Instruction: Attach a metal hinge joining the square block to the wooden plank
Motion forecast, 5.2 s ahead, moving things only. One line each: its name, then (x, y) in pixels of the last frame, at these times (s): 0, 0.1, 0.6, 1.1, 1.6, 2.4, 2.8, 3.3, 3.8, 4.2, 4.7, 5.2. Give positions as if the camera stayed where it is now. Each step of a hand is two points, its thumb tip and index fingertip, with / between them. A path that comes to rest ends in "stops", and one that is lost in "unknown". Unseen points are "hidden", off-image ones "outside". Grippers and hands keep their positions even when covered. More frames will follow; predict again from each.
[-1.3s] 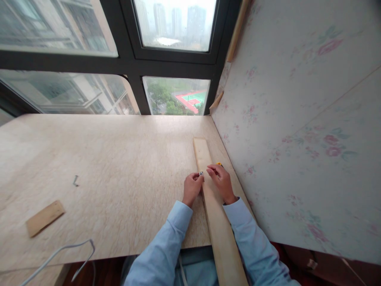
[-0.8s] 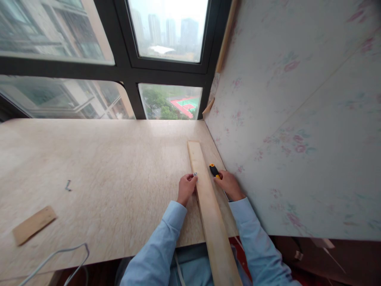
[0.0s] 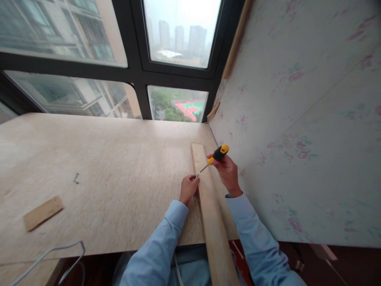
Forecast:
right hand: (212, 161)/(212, 156) (210, 160)/(209, 156) (206, 161)/(208, 158) (207, 161)/(209, 151) (204, 160)/(210, 154) (203, 165)/(208, 160) (205, 169)/(205, 157) (203, 165)/(209, 156) (202, 163)/(211, 160) (206, 166)/(209, 159) stops

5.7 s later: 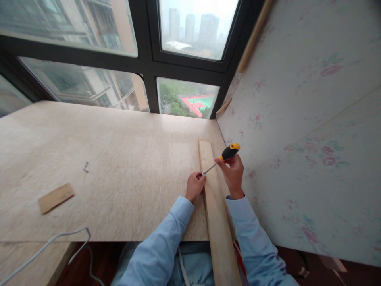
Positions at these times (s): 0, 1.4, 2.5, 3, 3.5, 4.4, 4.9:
yellow and black screwdriver: (224, 156) (227, 174) stops
long wooden plank: (216, 210) (216, 210) (217, 211) (223, 210) (224, 211) (222, 208) (222, 208)
left hand: (204, 177)/(205, 175) (205, 173)/(206, 176) (205, 187)/(205, 181) (212, 192)/(213, 182) (213, 191)/(213, 183) (95, 182)/(88, 173) (74, 202)/(54, 195)
right hand: (216, 158)/(224, 158) (223, 176)/(225, 177) (205, 194)/(211, 177) (212, 190)/(209, 173) (213, 187)/(211, 174) (211, 189)/(214, 178) (212, 188)/(215, 178)

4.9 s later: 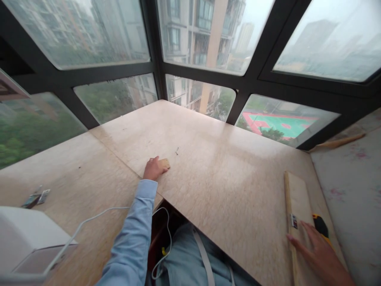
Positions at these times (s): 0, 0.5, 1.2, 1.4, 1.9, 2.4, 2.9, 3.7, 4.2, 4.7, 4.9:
small square wooden block: (163, 165) (179, 166) (271, 210) (275, 214) (283, 211) (274, 208) (273, 208) (276, 207) (284, 211) (281, 210) (280, 209)
small metal hinge: (294, 222) (294, 222) (294, 222) (294, 222) (294, 222) (290, 219) (288, 216) (293, 216) (295, 217) (293, 216) (292, 216)
left hand: (166, 169)/(159, 159) (185, 172)/(175, 156) (270, 225)/(270, 192) (276, 231)/(275, 197) (288, 215)/(281, 207) (277, 209)/(274, 205) (275, 210)/(273, 205) (281, 208)/(278, 205) (287, 211)/(286, 207) stops

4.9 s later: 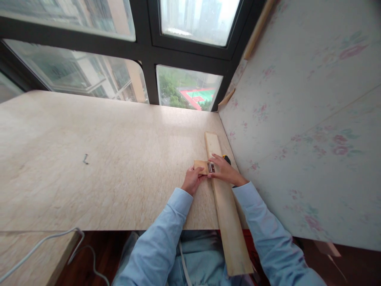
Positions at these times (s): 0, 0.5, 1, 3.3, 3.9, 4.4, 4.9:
small metal screw: (86, 163) (86, 163) (86, 163) (86, 163) (84, 164) (107, 171) (168, 163)
right hand: (209, 176)/(207, 161) (208, 178)/(205, 163) (208, 179)/(206, 165) (84, 168)/(91, 165) (87, 164)/(90, 164) (110, 169)/(110, 169) (172, 165)/(172, 161)

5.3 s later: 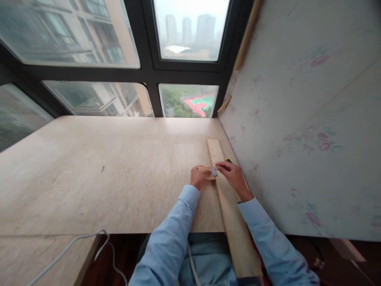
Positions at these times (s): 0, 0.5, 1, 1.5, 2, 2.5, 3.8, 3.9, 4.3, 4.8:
yellow and black screwdriver: (229, 161) (229, 161) (229, 161) (229, 161) (229, 161) (234, 168) (230, 145) (230, 145) (227, 146) (226, 145)
right hand: (217, 166)/(216, 164) (216, 166)/(211, 165) (214, 167)/(209, 168) (211, 166)/(213, 169) (227, 163)/(227, 163) (233, 168)/(232, 165) (229, 149)/(227, 145) (228, 149)/(226, 145) (225, 150)/(223, 146) (223, 150)/(223, 147)

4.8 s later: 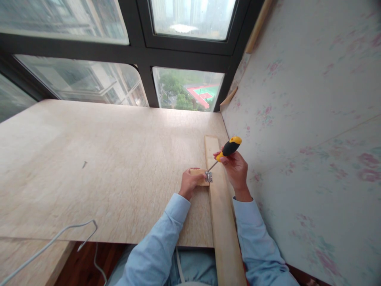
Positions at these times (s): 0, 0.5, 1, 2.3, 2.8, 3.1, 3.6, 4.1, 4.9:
yellow and black screwdriver: (225, 152) (225, 156) (226, 158) (216, 158) (217, 156) (213, 158) (213, 157) (215, 159) (220, 160)
right hand: (221, 157)/(221, 153) (213, 163)/(225, 155) (220, 162)/(225, 145) (210, 163)/(216, 152) (209, 159)/(217, 151) (206, 161)/(214, 152) (208, 161)/(214, 151) (208, 165)/(213, 154) (208, 159)/(221, 149)

